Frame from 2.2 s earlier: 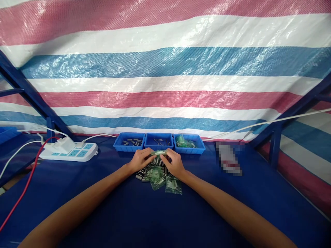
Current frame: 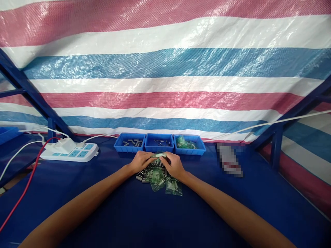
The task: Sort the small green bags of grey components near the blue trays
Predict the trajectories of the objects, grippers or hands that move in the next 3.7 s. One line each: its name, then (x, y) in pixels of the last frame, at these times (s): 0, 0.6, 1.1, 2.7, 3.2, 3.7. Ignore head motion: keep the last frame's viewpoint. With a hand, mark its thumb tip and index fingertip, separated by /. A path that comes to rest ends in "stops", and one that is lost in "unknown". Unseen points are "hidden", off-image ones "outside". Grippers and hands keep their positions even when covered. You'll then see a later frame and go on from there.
right hand: (161, 157)/(164, 163) (160, 158)/(164, 164) (161, 157)/(165, 163) (179, 157)/(173, 157) unknown

